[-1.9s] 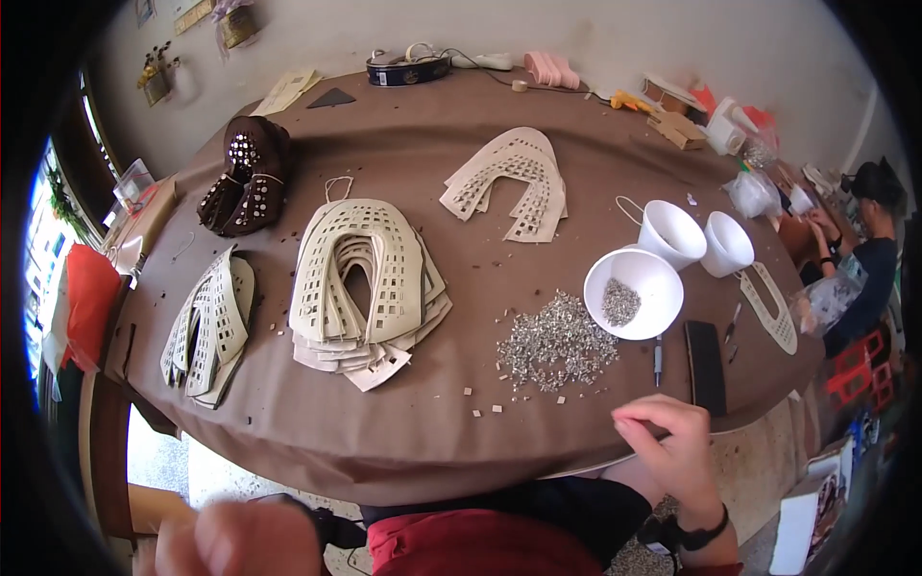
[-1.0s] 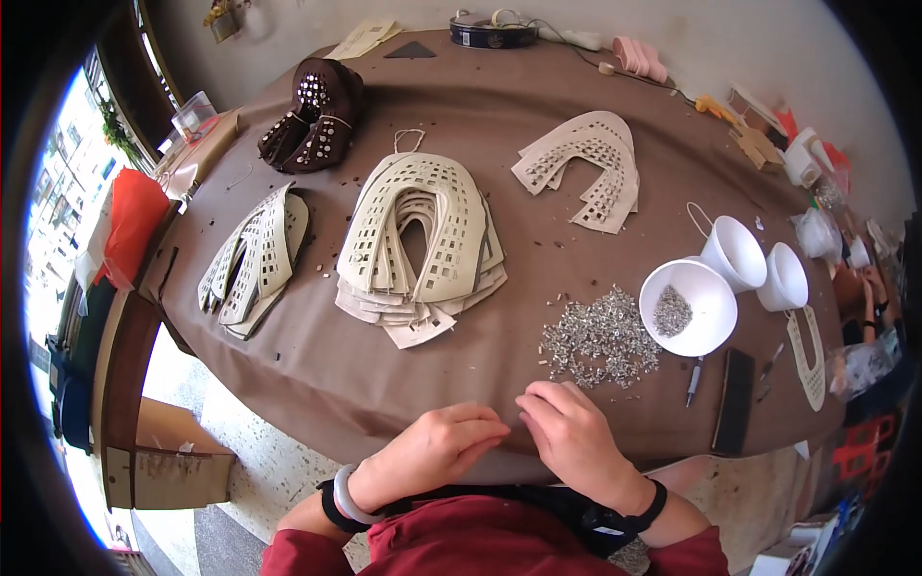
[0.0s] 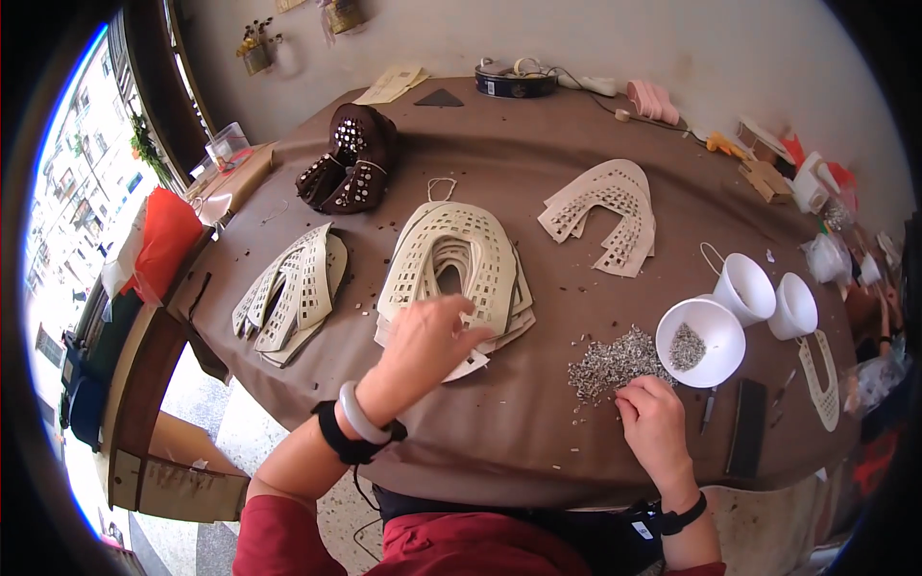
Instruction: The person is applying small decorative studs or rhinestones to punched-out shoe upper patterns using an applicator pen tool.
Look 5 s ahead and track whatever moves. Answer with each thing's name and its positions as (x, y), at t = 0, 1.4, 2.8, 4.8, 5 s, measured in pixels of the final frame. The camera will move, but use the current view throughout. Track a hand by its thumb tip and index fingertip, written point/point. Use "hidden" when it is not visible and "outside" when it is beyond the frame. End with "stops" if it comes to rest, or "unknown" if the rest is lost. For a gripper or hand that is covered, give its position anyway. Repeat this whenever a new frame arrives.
beige perforated shoe upper: (457, 223) (535, 299) (551, 290) (544, 307) (545, 305)
gray-grip applicator pen: (709, 408) (709, 408) (709, 408) (711, 435) (705, 426)
left hand: (488, 345)/(476, 327) (579, 439)/(589, 419) (559, 385)/(565, 365) (550, 416)/(558, 402) (558, 419)/(566, 400)
right hand: (623, 401)/(624, 395) (603, 441)/(603, 434) (587, 407)/(603, 381) (670, 428)/(672, 409) (664, 422)/(664, 411)

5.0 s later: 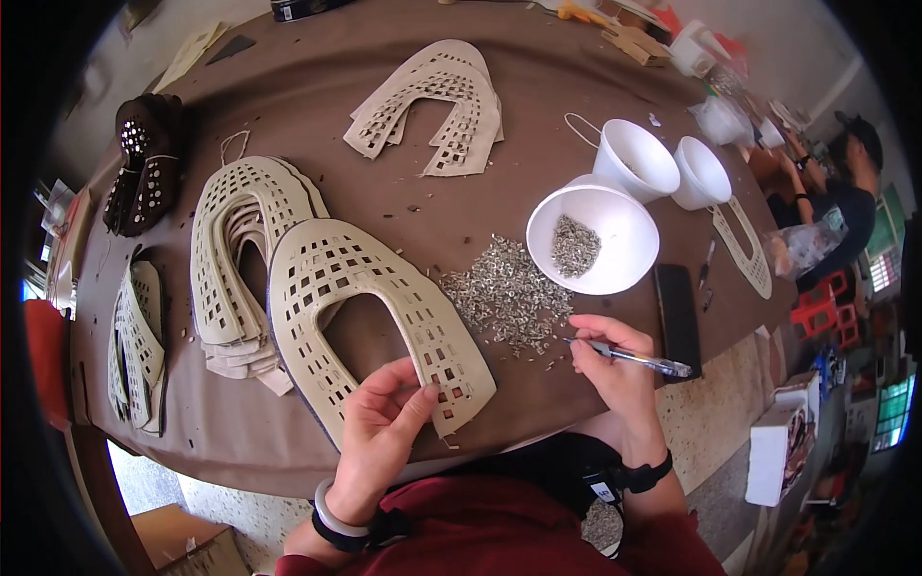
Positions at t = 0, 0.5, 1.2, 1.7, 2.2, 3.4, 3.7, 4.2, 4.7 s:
beige perforated shoe upper: (343, 268) (362, 269) (366, 270) (366, 271) (383, 276) (378, 270) (380, 267) (382, 270) (396, 272)
gray-grip applicator pen: (630, 356) (610, 374) (565, 403) (550, 406) (538, 421) (611, 363) (607, 364) (568, 397) (561, 402)
left hand: (433, 389)/(437, 359) (459, 389)/(462, 360) (467, 394)/(466, 358) (471, 397)/(468, 359) (466, 405)/(467, 370) (474, 384)/(467, 363) (479, 386)/(474, 348) (484, 387)/(490, 362) (486, 394)/(492, 371)
right hand: (573, 343)/(569, 331) (567, 352)/(564, 336) (508, 399)/(501, 381) (496, 400)/(490, 383) (489, 406)/(483, 388) (572, 337)/(578, 324) (574, 333)/(578, 325) (509, 383)/(510, 369) (503, 389)/(502, 374)

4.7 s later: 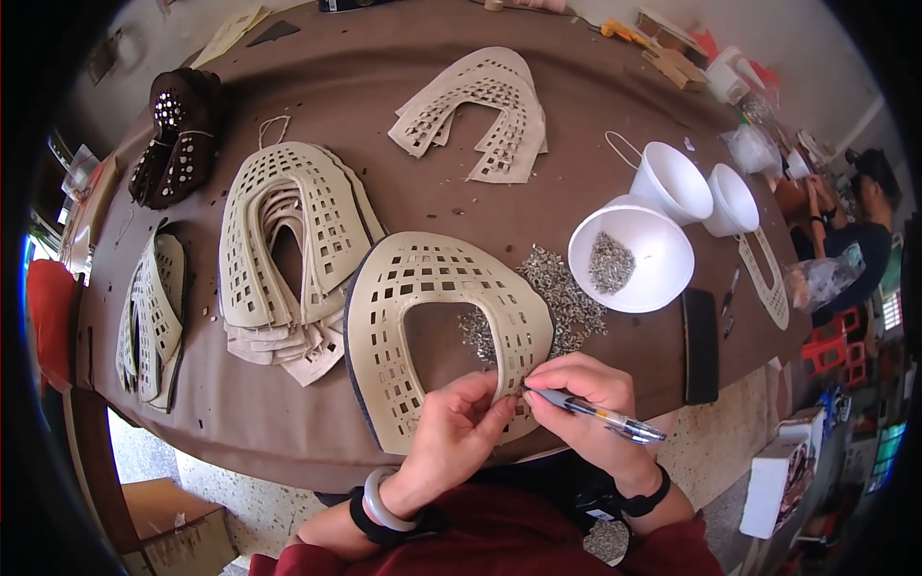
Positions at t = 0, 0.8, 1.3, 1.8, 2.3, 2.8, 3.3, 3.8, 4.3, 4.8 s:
gray-grip applicator pen: (596, 413) (646, 364) (629, 366) (635, 358) (593, 387) (592, 388) (577, 413) (623, 398) (637, 356) (611, 369)
left hand: (513, 401)/(521, 379) (505, 389)/(505, 368) (510, 389)/(509, 358) (510, 392)/(509, 357) (512, 395)/(516, 363) (510, 392)/(519, 368) (503, 404)/(511, 374) (488, 374)/(498, 365) (496, 370)/(501, 358) (500, 372)/(506, 348)
right hand: (531, 398)/(533, 384) (600, 350)/(601, 333) (591, 344)/(593, 329) (598, 341)/(598, 328) (527, 389)/(523, 378) (525, 390)/(522, 379) (515, 398)/(513, 384) (568, 383)/(572, 369) (597, 337)/(601, 322) (591, 336)/(589, 321)

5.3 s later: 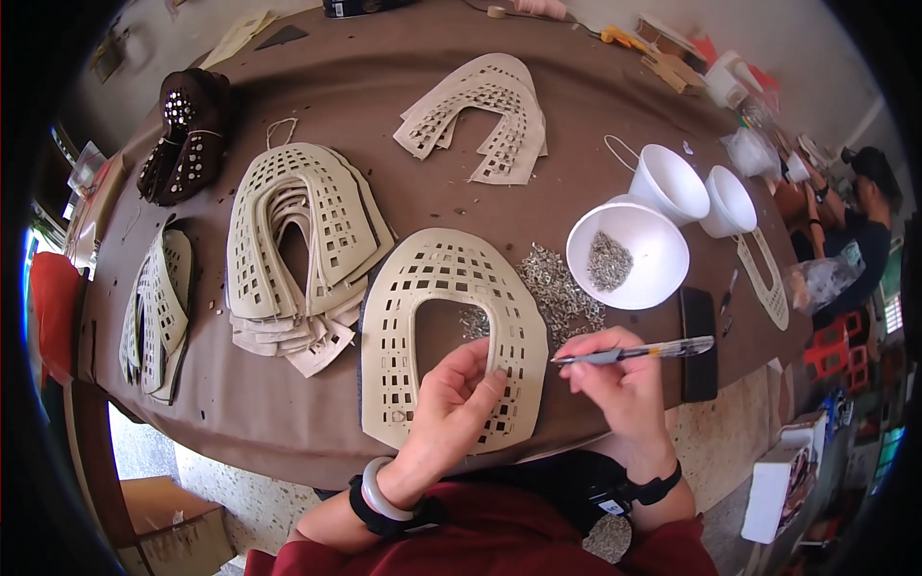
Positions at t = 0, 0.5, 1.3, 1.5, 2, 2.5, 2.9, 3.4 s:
beige perforated shoe upper: (447, 272) (453, 273) (473, 320) (464, 305) (456, 304) (451, 302) (463, 308) (463, 309)
gray-grip applicator pen: (634, 353) (596, 361) (567, 468) (586, 457) (650, 361) (614, 375) (644, 345) (599, 353)
left hand: (503, 372)/(510, 341) (507, 380)/(504, 342) (491, 401)/(489, 386) (473, 375)/(472, 364) (476, 372)/(477, 342) (477, 372)/(477, 340) (491, 383)/(491, 357) (505, 389)/(503, 350)
right hand: (576, 365)/(574, 347) (533, 372)/(528, 354) (498, 445)/(492, 436) (530, 431)/(529, 420) (608, 341)/(611, 326) (600, 339)/(598, 327) (584, 349)/(582, 331) (526, 366)/(520, 349)

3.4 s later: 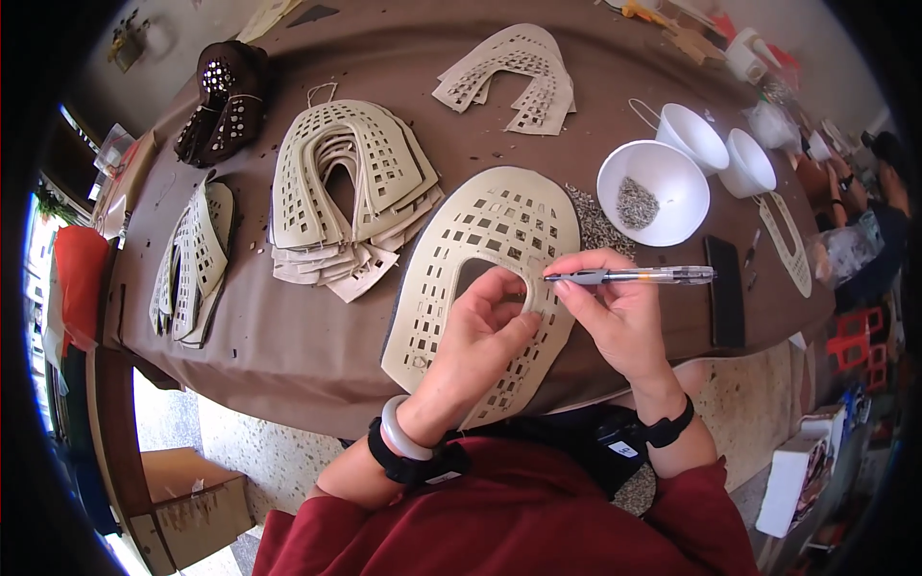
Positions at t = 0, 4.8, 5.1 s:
beige perforated shoe upper: (501, 235) (468, 275) (468, 275)
gray-grip applicator pen: (630, 275) (711, 309) (657, 320)
left hand: (541, 313)/(539, 276) (175, 427)/(183, 323) (411, 325)/(407, 304)
right hand: (562, 288)/(555, 271) (709, 282)/(661, 258) (612, 303)/(607, 282)

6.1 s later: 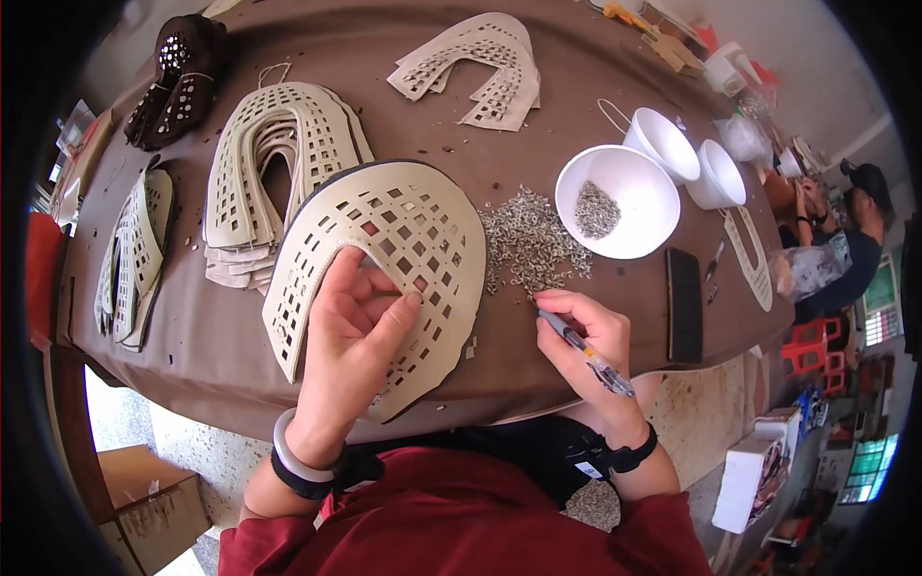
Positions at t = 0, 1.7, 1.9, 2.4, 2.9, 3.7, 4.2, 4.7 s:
beige perforated shoe upper: (389, 238) (457, 295) (445, 310) (440, 289) (444, 290) (436, 294) (456, 316) (446, 312)
gray-grip applicator pen: (585, 350) (556, 386) (522, 420) (536, 375) (537, 375) (630, 317) (599, 335) (588, 340)
left hand: (416, 295)/(394, 238) (456, 367)/(457, 352) (446, 374)/(453, 355) (437, 343)/(443, 341) (434, 339)/(437, 343) (408, 327)/(399, 322) (436, 348)/(433, 338) (427, 339)/(436, 329)
right hand: (544, 321)/(542, 301) (486, 367)/(476, 344) (461, 377)/(459, 354) (471, 360)/(466, 339) (471, 364)/(468, 342) (566, 300)/(569, 282) (550, 315)/(546, 296) (547, 310)/(548, 292)

